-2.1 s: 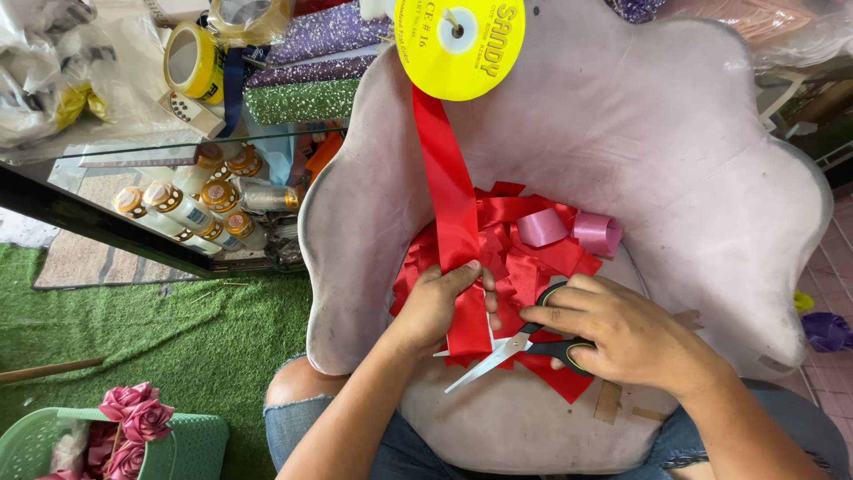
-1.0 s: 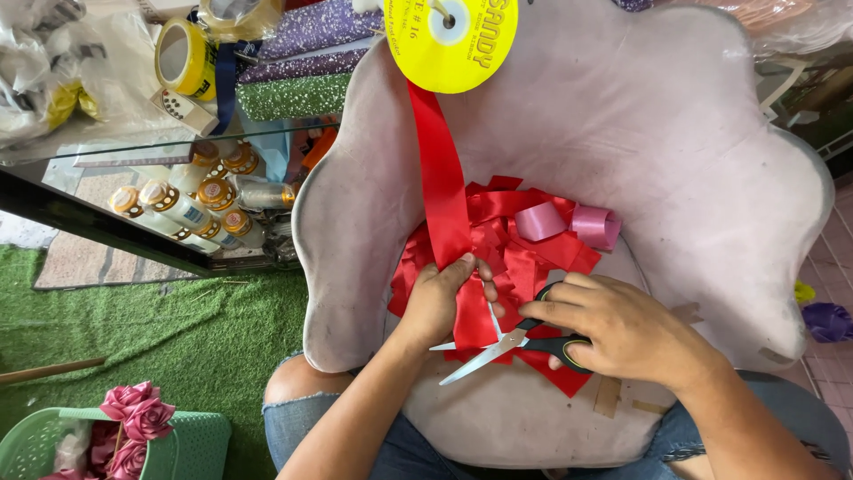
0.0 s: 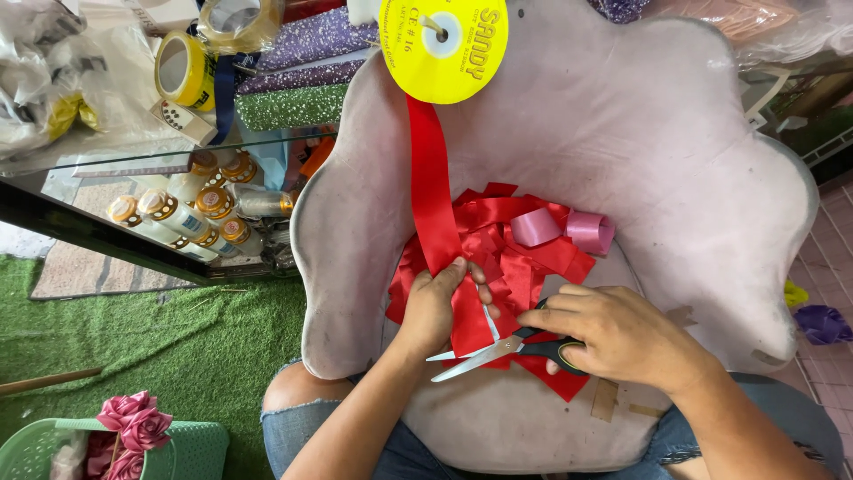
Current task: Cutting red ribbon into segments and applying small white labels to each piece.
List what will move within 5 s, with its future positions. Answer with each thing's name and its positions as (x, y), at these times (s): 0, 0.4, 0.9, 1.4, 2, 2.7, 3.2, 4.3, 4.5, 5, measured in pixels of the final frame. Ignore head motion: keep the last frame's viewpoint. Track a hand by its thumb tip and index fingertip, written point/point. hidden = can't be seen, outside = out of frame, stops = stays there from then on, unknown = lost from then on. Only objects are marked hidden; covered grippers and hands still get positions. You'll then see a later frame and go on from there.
black-handled scissors: (514, 344) (520, 363) (548, 301) (615, 303) stops
small white printed card: (482, 315) (470, 305) (470, 316) (499, 313) (504, 318) (499, 325) (494, 318) (497, 322) (502, 327) (523, 310)
long red satin ribbon: (433, 211) (414, 203) (408, 222) (446, 226) (470, 214) (464, 216) (439, 211) (441, 211) (458, 209) (471, 219)
left hand: (464, 259)/(481, 282) (448, 250)/(471, 264) (480, 275)/(483, 237) (506, 286)/(499, 276) (461, 302)/(461, 268) (510, 298)/(521, 312) (494, 274)/(513, 266) (490, 286)/(513, 273) (514, 347)/(519, 276) (501, 327)/(488, 324)
right hand: (573, 342)/(525, 322) (567, 350)/(522, 337) (560, 307)/(561, 293) (515, 317)/(519, 262) (523, 311)/(537, 328) (513, 312)/(494, 318) (504, 325)/(494, 338) (507, 323)/(498, 343) (509, 324)/(511, 351) (552, 267)/(549, 319)

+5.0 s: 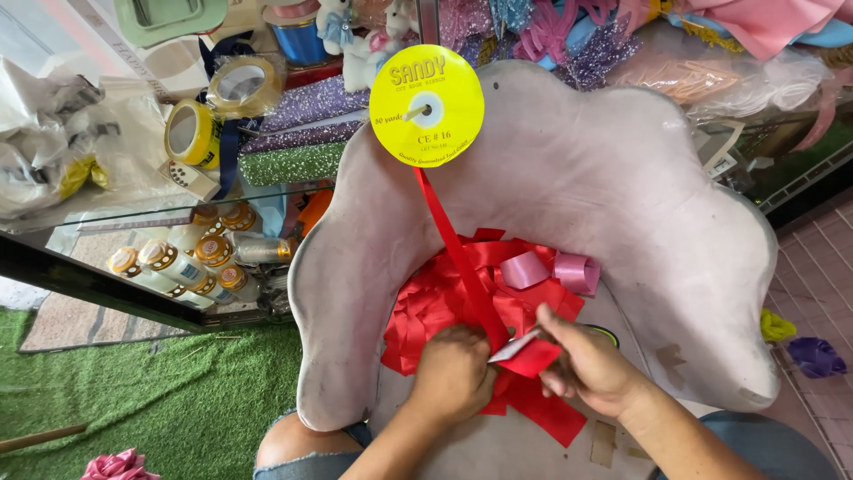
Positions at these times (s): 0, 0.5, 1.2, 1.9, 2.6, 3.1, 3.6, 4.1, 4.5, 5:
black-handled scissors: (600, 337) (600, 337) (600, 337) (600, 337) (540, 345) (546, 338) (544, 344) (538, 346) (529, 352) (546, 343)
small white printed card: (514, 349) (484, 349) (477, 376) (477, 368) (453, 362) (436, 348) (439, 351) (439, 352) (453, 351) (450, 352)
long red satin ribbon: (461, 261) (451, 252) (440, 260) (425, 267) (402, 255) (391, 246) (399, 244) (408, 247) (418, 249) (417, 249)
left hand: (494, 368)/(481, 365) (509, 349)/(545, 390) (483, 338)/(508, 310) (461, 314)/(482, 312) (439, 302)/(451, 302) (430, 289)/(446, 291) (437, 292)/(451, 297) (438, 292)/(452, 298) (445, 297)/(460, 302) (443, 298)/(457, 305)
right hand: (540, 306)/(541, 358) (508, 340)/(511, 366) (494, 364)/(478, 377) (469, 405)/(499, 347) (593, 353)/(564, 340) (616, 357)/(574, 332) (602, 356)/(559, 317) (600, 358)/(555, 322) (587, 359)/(543, 328) (606, 354)/(563, 319)

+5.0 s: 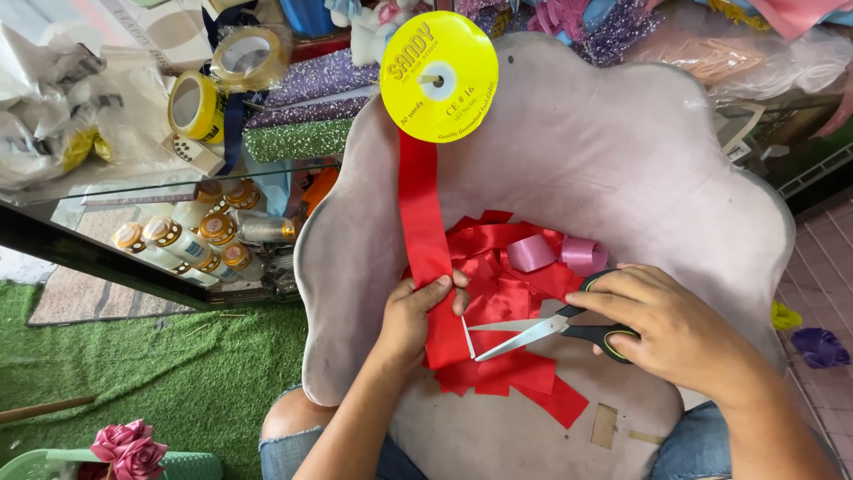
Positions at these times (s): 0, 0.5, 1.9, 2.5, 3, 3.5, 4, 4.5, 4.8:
black-handled scissors: (557, 324) (547, 331) (499, 362) (500, 361) (500, 358) (494, 366) (491, 359) (491, 360) (484, 364)
long red satin ribbon: (424, 229) (426, 229) (445, 231) (438, 229) (431, 227) (439, 231) (426, 227) (423, 227) (431, 226)
left hand: (450, 279)/(464, 286) (451, 277)/(464, 287) (463, 289)/(476, 301) (456, 284)/(469, 296) (450, 283)/(466, 284) (461, 286)/(475, 298) (449, 279)/(465, 289) (448, 275)/(463, 285) (453, 280)/(468, 292)
right hand: (612, 338)/(570, 302) (604, 344)/(558, 309) (546, 370)/(506, 336) (549, 365)/(508, 336) (530, 396)/(514, 333) (542, 369)/(504, 342) (531, 373)/(507, 344) (539, 363)/(511, 345) (527, 372)/(503, 348)

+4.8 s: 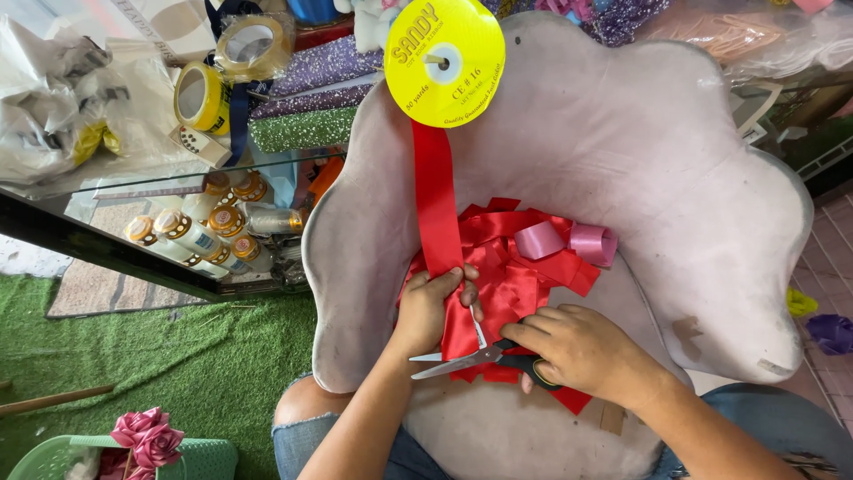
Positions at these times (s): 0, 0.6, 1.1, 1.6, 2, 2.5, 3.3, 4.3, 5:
black-handled scissors: (492, 353) (491, 357) (504, 354) (567, 284) (562, 269) stops
small white printed card: (471, 327) (473, 328) (448, 319) (476, 307) (499, 319) (513, 345) (523, 319) (520, 332) (506, 334)
long red satin ribbon: (437, 216) (436, 217) (411, 215) (424, 219) (430, 225) (460, 230) (448, 222) (501, 215) (462, 233)
left hand: (460, 270)/(475, 281) (459, 271)/(475, 280) (439, 258)/(457, 263) (459, 281)/(461, 246) (486, 297)/(486, 246) (504, 307)/(514, 270) (494, 311)/(489, 272) (488, 292)/(531, 321) (508, 302)/(525, 283)
right hand: (534, 361)/(511, 338) (541, 363)/(512, 344) (555, 364)/(538, 332) (593, 322)/(594, 326) (570, 311)/(576, 295) (512, 328)/(496, 290) (530, 315)/(527, 317) (531, 318)/(524, 320) (516, 334)/(496, 335)

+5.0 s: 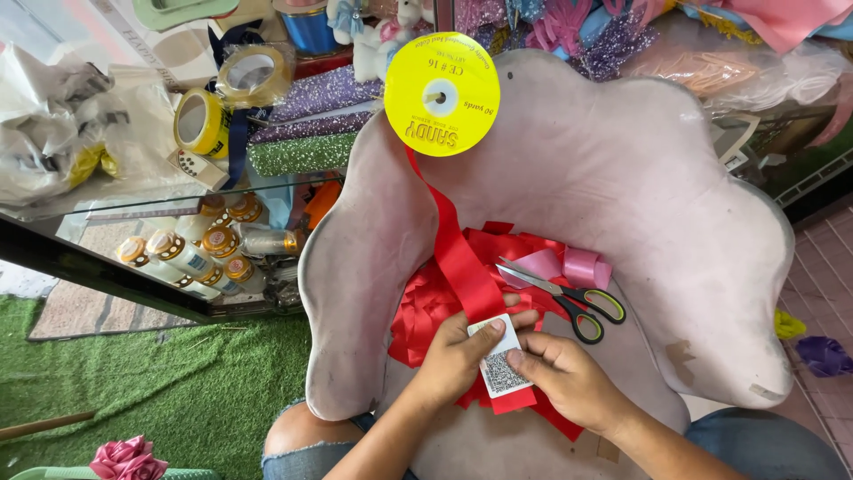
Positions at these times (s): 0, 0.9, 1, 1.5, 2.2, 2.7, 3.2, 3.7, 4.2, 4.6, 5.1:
black-handled scissors: (557, 291) (557, 291) (557, 291) (557, 291) (557, 291) (556, 289) (557, 290) (564, 304) (570, 327) (564, 333) (549, 342)
small white printed card: (500, 355) (529, 360) (531, 353) (498, 346) (489, 365) (481, 356) (481, 362) (478, 358) (459, 345) (458, 345) (474, 346)
long red satin ribbon: (456, 253) (464, 255) (467, 254) (464, 247) (449, 245) (429, 256) (434, 255) (430, 254) (405, 249) (409, 251) (426, 251)
left hand: (501, 323)/(519, 303) (499, 346)/(510, 335) (502, 344)/(502, 342) (523, 350)/(557, 378) (501, 318)/(516, 336) (481, 301)/(502, 321) (491, 307)/(510, 316) (484, 301)/(500, 317) (451, 287)/(470, 305) (455, 288)/(473, 310) (464, 298)/(483, 322)
right hand: (510, 355)/(490, 356) (528, 346)/(510, 359) (540, 317)/(536, 345) (518, 338)/(520, 362) (501, 354)/(498, 379) (577, 326)/(569, 312) (580, 315)/(573, 298) (603, 341)/(589, 296) (620, 343)/(577, 298) (619, 339)/(574, 307) (600, 352)/(556, 315)

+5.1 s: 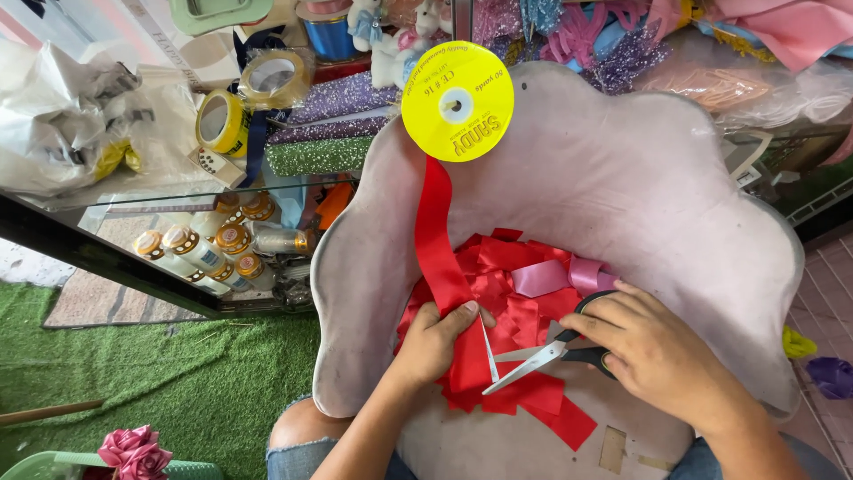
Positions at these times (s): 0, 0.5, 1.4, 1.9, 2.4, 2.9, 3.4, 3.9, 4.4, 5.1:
black-handled scissors: (556, 351) (528, 367) (521, 379) (522, 380) (523, 372) (513, 377) (518, 379) (519, 380) (517, 383) (551, 346)
small white printed card: (481, 352) (483, 352) (473, 363) (469, 359) (468, 353) (480, 350) (480, 347) (481, 346) (479, 342) (458, 343)
long red satin ribbon: (436, 256) (441, 253) (448, 249) (438, 251) (425, 250) (432, 250) (429, 248) (426, 247) (421, 248) (418, 245)
left hand: (472, 304)/(490, 328) (475, 306)/(494, 329) (477, 308)/(494, 334) (471, 303)/(487, 331) (462, 295)/(477, 319) (470, 297)/(484, 322) (466, 295)/(483, 320) (464, 295)/(481, 319) (460, 291)/(480, 317) (454, 289)/(474, 311)
right hand: (606, 363)/(563, 324) (581, 371)/(535, 338) (574, 388)/(528, 353) (578, 386)/(531, 359) (575, 381)/(536, 353) (569, 387)/(527, 359) (574, 387)/(531, 366) (576, 385)/(534, 366) (577, 395)/(534, 365) (593, 378)/(588, 335)

